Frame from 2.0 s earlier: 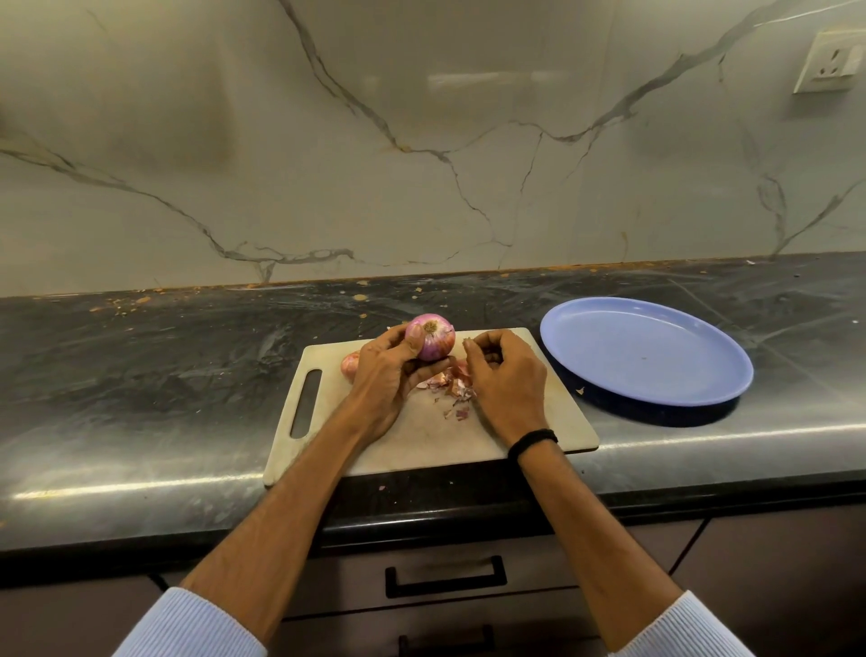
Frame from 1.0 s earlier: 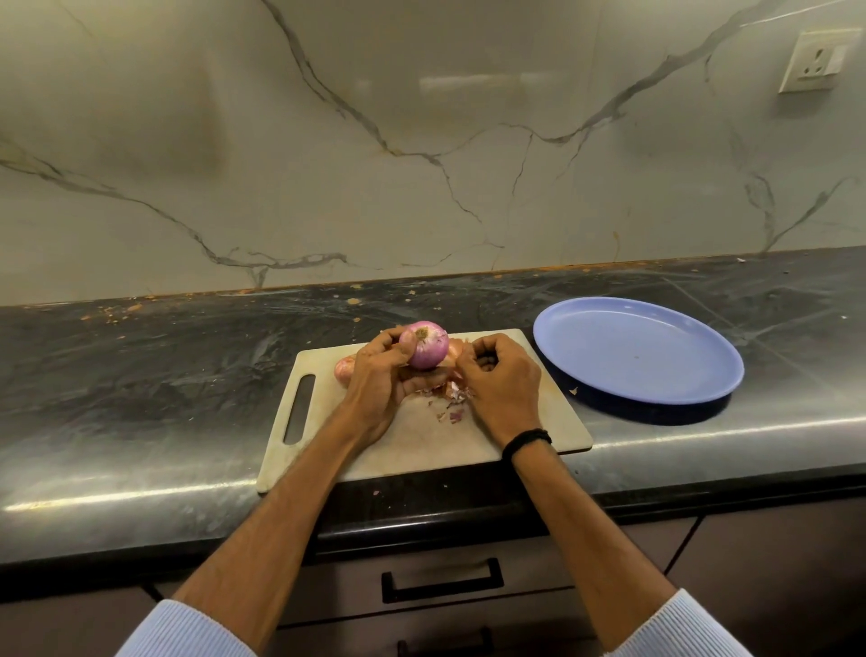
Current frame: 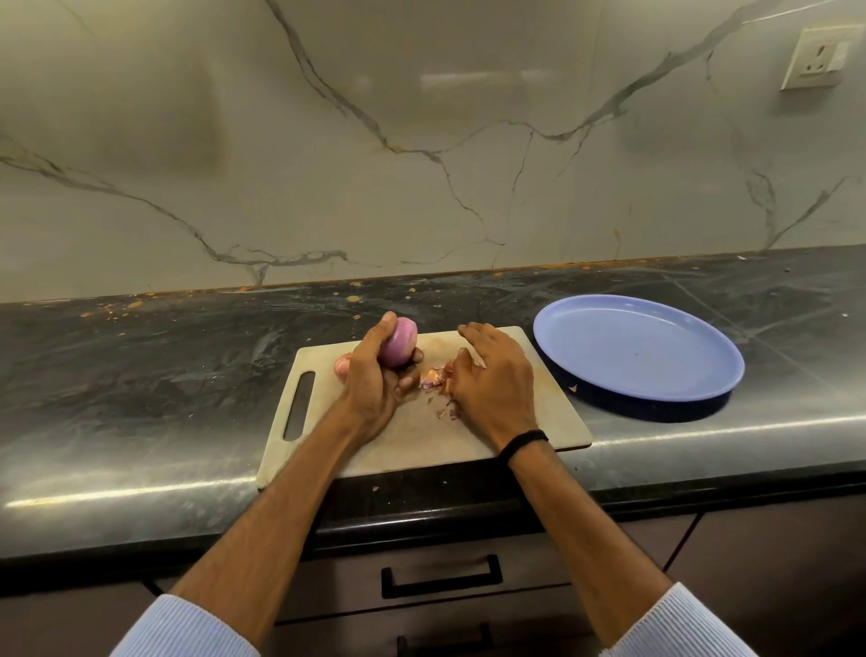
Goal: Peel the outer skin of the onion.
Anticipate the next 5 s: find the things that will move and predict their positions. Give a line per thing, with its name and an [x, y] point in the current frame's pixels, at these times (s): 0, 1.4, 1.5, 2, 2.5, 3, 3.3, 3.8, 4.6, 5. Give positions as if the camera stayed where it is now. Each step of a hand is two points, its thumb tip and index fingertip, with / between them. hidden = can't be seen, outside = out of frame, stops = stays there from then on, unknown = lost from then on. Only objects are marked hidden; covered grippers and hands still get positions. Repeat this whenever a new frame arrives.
purple onion: [398, 341] [420, 338] [420, 339] [428, 343] [432, 349] [426, 345] [417, 338] [424, 339] [431, 345] [433, 337]
left hand: [393, 316]/[417, 345] [399, 332]/[417, 318] [401, 333]/[420, 319] [424, 344]/[430, 321] [420, 336]/[431, 329] [399, 338]/[424, 340] [387, 330]/[419, 339] [399, 333]/[419, 334] [413, 336]/[425, 327] [435, 345]/[428, 322]
right hand: [459, 354]/[464, 327] [437, 352]/[445, 338] [438, 352]/[446, 340] [454, 349]/[454, 344] [455, 356]/[448, 358] [462, 355]/[453, 358] [471, 353]/[468, 345] [452, 351]/[448, 341] [462, 350]/[461, 346] [455, 348]/[452, 338]

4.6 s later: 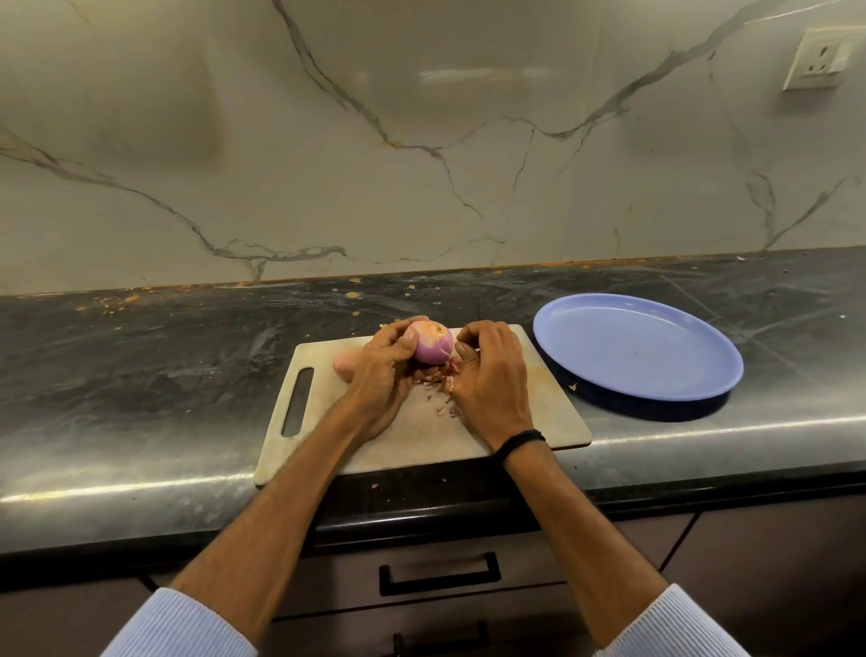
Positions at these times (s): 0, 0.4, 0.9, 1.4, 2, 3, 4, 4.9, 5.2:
left hand: [413, 333]/[425, 325] [435, 343]/[428, 319] [445, 349]/[435, 312] [443, 350]/[438, 312] [441, 354]/[436, 317] [440, 354]/[441, 327] [442, 342]/[439, 314] [438, 337]/[437, 307] [436, 337]/[436, 308]
right hand: [462, 348]/[461, 344] [455, 346]/[452, 335] [457, 344]/[454, 332] [459, 343]/[456, 334] [454, 344]/[454, 331] [454, 355]/[452, 351] [445, 343]/[454, 341] [448, 337]/[453, 319] [454, 340]/[454, 332]

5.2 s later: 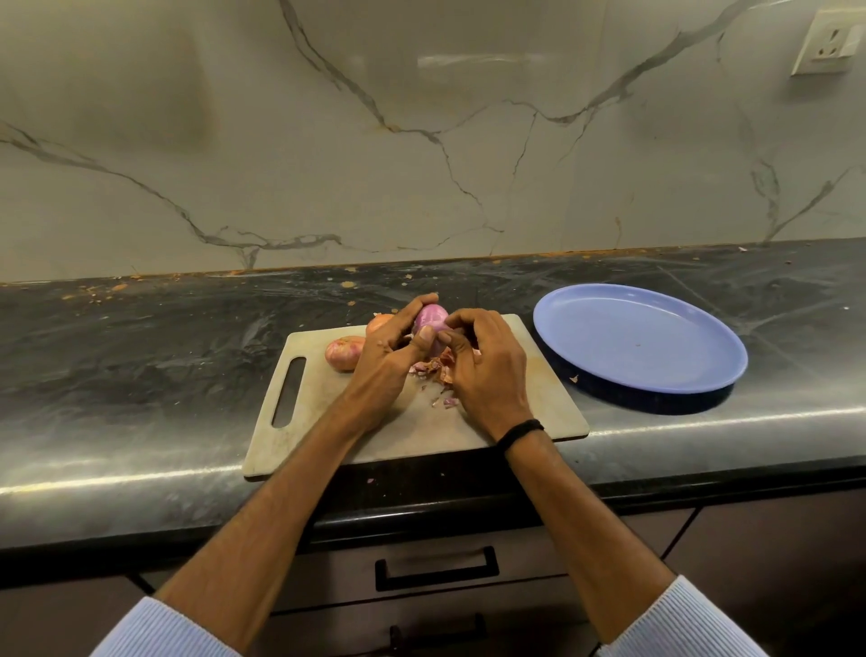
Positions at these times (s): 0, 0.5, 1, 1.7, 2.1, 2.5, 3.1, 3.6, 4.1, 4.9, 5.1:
left hand: [434, 327]/[434, 296] [436, 329]/[452, 310] [402, 308]/[427, 316] [423, 310]/[444, 315] [420, 312]/[443, 311] [417, 319]/[437, 341] [411, 309]/[435, 327] [415, 314]/[438, 338] [417, 318]/[437, 332] stops
right hand: [452, 330]/[452, 322] [456, 335]/[451, 332] [466, 334]/[462, 330] [446, 338]/[445, 326] [448, 334]/[447, 327] [442, 338]/[439, 334] [445, 335]/[444, 323] [449, 334]/[447, 330] [442, 343]/[438, 346] [446, 335]/[445, 331] [449, 331]/[447, 335]

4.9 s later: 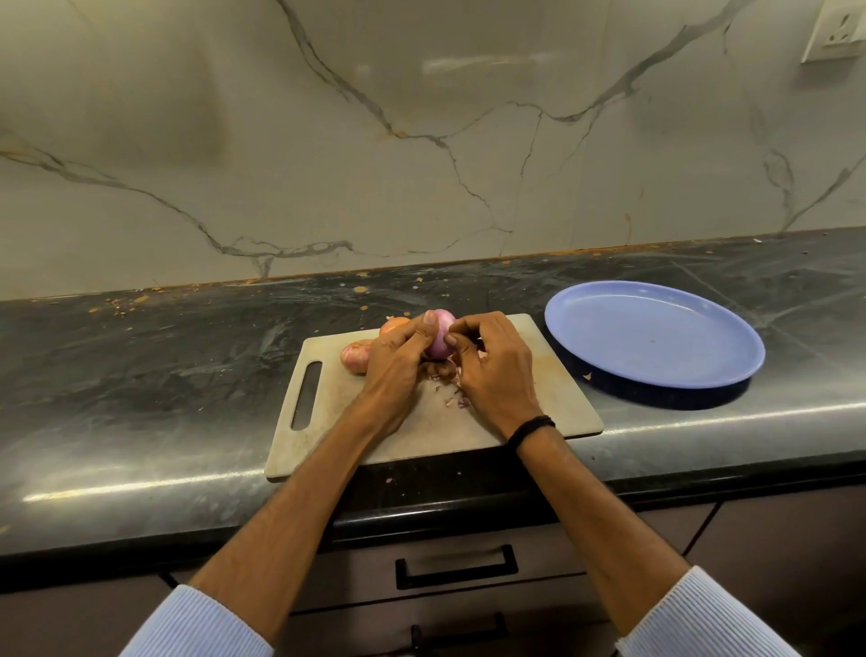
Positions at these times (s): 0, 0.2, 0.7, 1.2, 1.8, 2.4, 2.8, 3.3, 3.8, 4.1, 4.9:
left hand: [429, 315]/[454, 329] [433, 319]/[456, 333] [435, 319]/[458, 340] [430, 308]/[448, 338] [431, 311]/[448, 339] [410, 312]/[430, 325] [415, 312]/[430, 324] [418, 318]/[443, 327] [413, 322]/[439, 329] [413, 309]/[446, 333] [402, 299]/[456, 349]
right hand: [458, 336]/[458, 332] [462, 332]/[459, 336] [448, 357]/[459, 344] [449, 351]/[453, 349] [448, 350]/[450, 339] [480, 333]/[477, 321] [484, 327]/[484, 309] [463, 336]/[458, 333] [456, 347]/[456, 337] [457, 334]/[453, 332] [434, 346]/[442, 321]

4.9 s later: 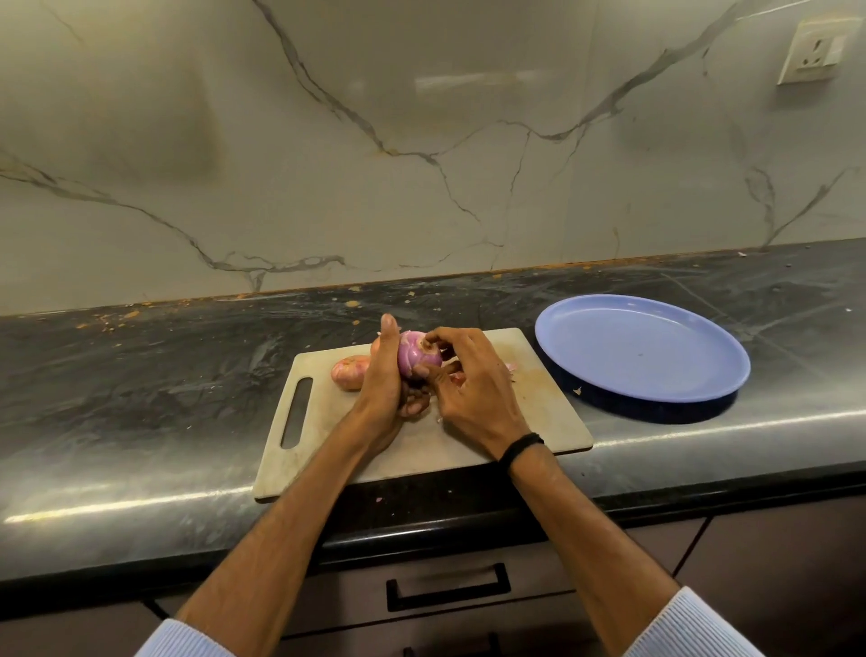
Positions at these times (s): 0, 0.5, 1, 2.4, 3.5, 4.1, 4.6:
left hand: [392, 316]/[446, 365] [386, 315]/[436, 372] [388, 312]/[435, 369] [404, 321]/[434, 371] [413, 346]/[422, 333] [415, 340]/[435, 329] [430, 345]/[437, 328]
right hand: [424, 363]/[432, 337] [434, 357]/[434, 341] [428, 358]/[430, 339] [456, 349]/[452, 342] [436, 363]/[441, 348] [437, 357]/[442, 345] [447, 355]/[447, 345]

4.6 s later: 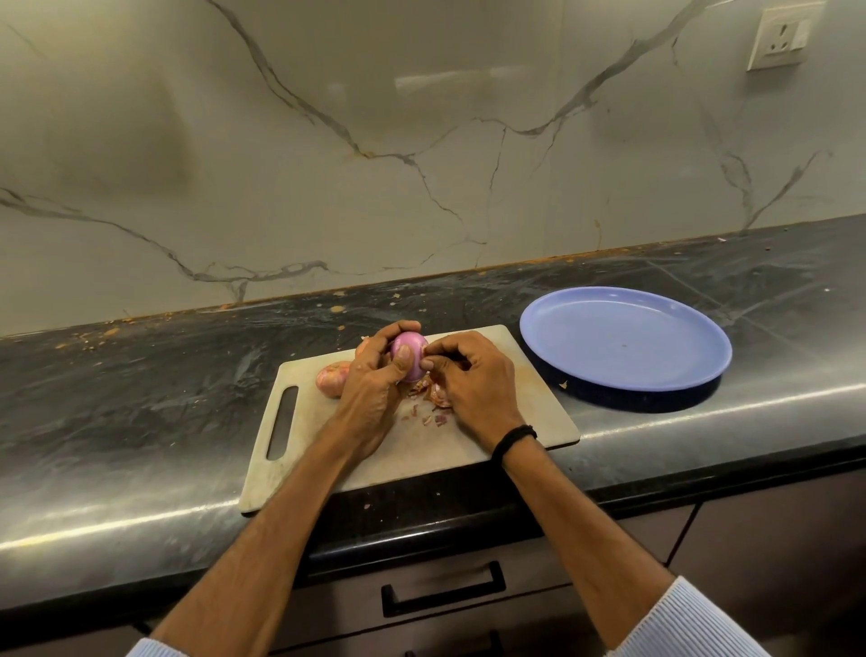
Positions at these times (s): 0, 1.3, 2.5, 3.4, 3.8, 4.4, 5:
left hand: [413, 347]/[419, 330] [414, 347]/[424, 329] [397, 336]/[422, 339] [399, 336]/[418, 335] [399, 336]/[425, 344] [392, 333]/[413, 334] [395, 330]/[416, 337]
right hand: [431, 356]/[430, 347] [429, 371]/[433, 370] [445, 354]/[435, 356] [437, 352]/[433, 347] [443, 356]/[437, 360] [450, 342]/[450, 338] [429, 346]/[432, 341]

